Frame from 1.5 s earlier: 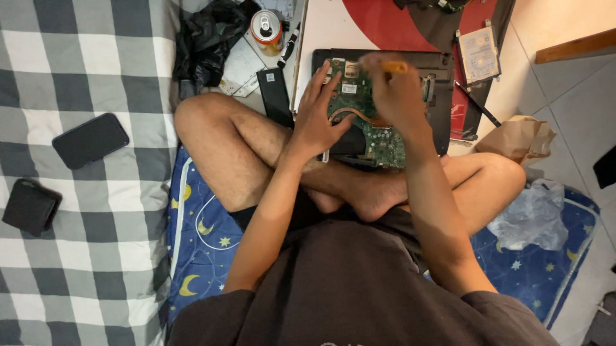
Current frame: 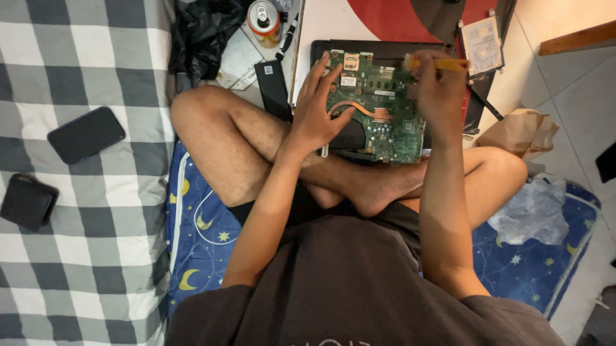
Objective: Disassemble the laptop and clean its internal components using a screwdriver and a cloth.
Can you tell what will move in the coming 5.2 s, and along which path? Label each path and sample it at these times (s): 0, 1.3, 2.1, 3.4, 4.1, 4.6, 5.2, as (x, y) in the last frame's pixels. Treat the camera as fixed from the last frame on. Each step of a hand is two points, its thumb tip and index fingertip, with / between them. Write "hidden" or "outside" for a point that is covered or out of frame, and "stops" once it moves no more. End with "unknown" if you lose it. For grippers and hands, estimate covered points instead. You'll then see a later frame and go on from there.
small yellow-handled brush: (436, 63) (445, 86) (440, 103) (454, 106) (420, 111) (416, 109) (391, 109)
right hand: (426, 55)/(413, 57) (435, 85)/(419, 88) (427, 97)/(416, 106) (445, 99)/(437, 100) (406, 107)/(399, 100) (401, 102)/(389, 102) (367, 99)/(357, 105)

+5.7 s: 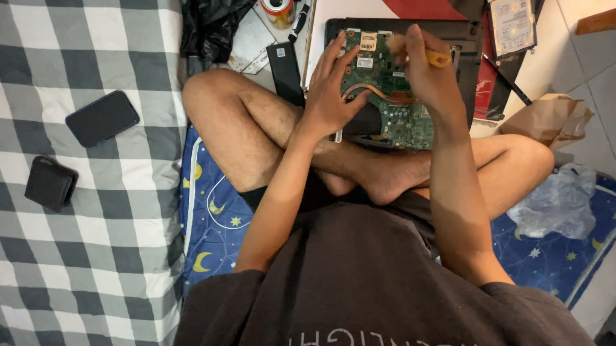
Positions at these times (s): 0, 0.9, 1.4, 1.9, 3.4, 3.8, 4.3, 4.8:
small yellow-handled brush: (426, 56) (410, 70) (387, 72) (376, 74) (372, 39) (372, 44) (375, 45) (378, 33)
left hand: (371, 88)/(361, 46) (372, 89)/(362, 48) (368, 93)/(361, 48) (366, 96)/(346, 39) (367, 93)/(331, 31) stops
right hand: (414, 34)/(391, 55) (394, 46)/(384, 82) (364, 49)/(359, 83) (349, 57)/(348, 92) (349, 19)/(348, 57) (348, 24)/(348, 65) (345, 33)/(352, 72) (354, 14)/(347, 41)

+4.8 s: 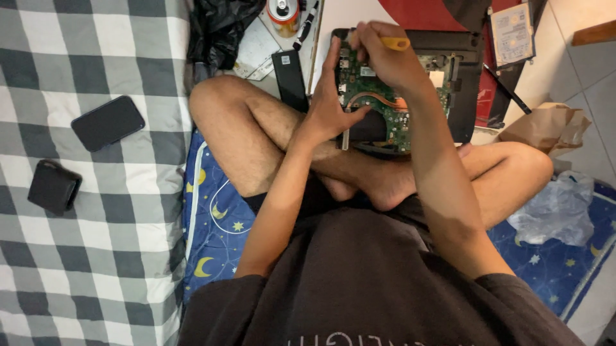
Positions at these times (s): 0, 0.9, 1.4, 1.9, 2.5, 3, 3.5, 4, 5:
small yellow-handled brush: (383, 43) (377, 63) (378, 80) (379, 84) (425, 142) (390, 119) (385, 129) (384, 131) (376, 129)
left hand: (372, 101)/(336, 40) (371, 102)/(337, 42) (370, 103)/(338, 42) (371, 103)/(341, 43) (334, 108)/(334, 98) (353, 143)/(342, 116) (352, 151)/(344, 103) stops
right hand: (361, 25)/(353, 50) (346, 50)/(352, 88) (350, 61)/(349, 95) (360, 70)/(357, 101) (407, 135)/(393, 134) (383, 104)/(359, 116) (373, 113)/(359, 142) (371, 113)/(358, 141) (352, 119)/(356, 144)

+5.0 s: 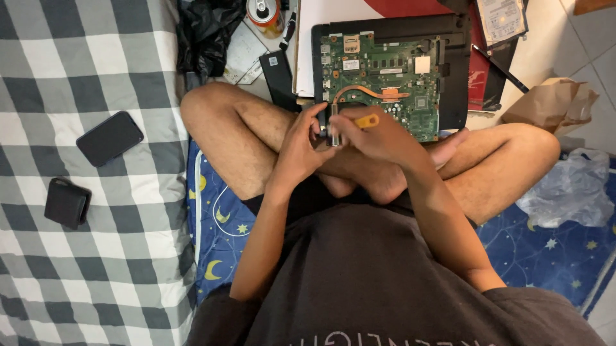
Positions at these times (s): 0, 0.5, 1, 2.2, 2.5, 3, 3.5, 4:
small yellow-handled brush: (356, 124) (348, 130) (352, 118) (369, 104) (367, 107) (370, 67) (351, 69) (356, 45)
left hand: (338, 149)/(325, 105) (337, 150)/(326, 105) (338, 149)/(326, 103) (346, 139)/(327, 103) (346, 123)/(335, 97) (348, 123)/(343, 100) (348, 126)/(339, 96) (347, 125)/(338, 95)
right hand: (331, 117)/(338, 141) (325, 130)/(337, 147) (330, 114)/(332, 125) (353, 110)/(342, 104) (350, 111)/(342, 109) (352, 71)/(346, 68) (340, 75)/(334, 85) (343, 51)/(339, 60)

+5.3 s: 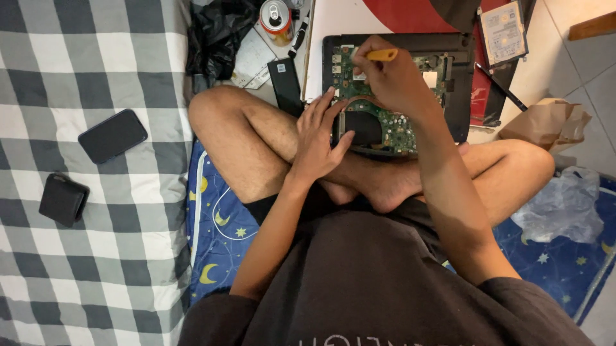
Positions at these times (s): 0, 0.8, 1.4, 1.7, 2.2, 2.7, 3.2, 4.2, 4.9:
small yellow-handled brush: (375, 56) (393, 51) (394, 53) (417, 49) (406, 59) (421, 64) (423, 69) (422, 69) (432, 64)
left hand: (352, 130)/(347, 101) (352, 132)/(346, 102) (352, 131)/(347, 102) (353, 124)/(348, 101) (377, 99)/(376, 77) (378, 99)/(376, 74) stops
right hand: (357, 56)/(356, 64) (371, 54)/(363, 66) (372, 56)/(365, 61) (398, 51)/(392, 55) (384, 56)/(380, 69) (396, 57)/(387, 68) (402, 58)/(390, 71) (411, 58)/(394, 77) (423, 49)/(407, 77)

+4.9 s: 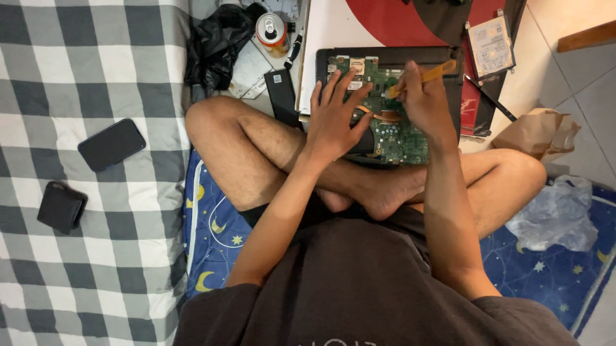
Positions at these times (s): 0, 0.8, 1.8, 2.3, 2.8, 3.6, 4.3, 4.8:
small yellow-handled brush: (422, 78) (438, 76) (396, 121) (417, 120) (456, 98) (471, 84) (475, 87) (468, 121)
left hand: (372, 110)/(372, 84) (371, 111)/(370, 86) (369, 110)/(372, 86) (369, 109)/(372, 84) (368, 108)/(372, 84) (367, 109)/(370, 85) (368, 112)/(371, 86) (379, 118)/(384, 91)
right hand: (412, 63)/(398, 90) (424, 64)/(413, 89) (394, 119)/(386, 103) (414, 118)/(413, 111) (451, 92)/(445, 83) (465, 75)/(449, 85) (469, 83)/(458, 91) (475, 112)/(450, 120)

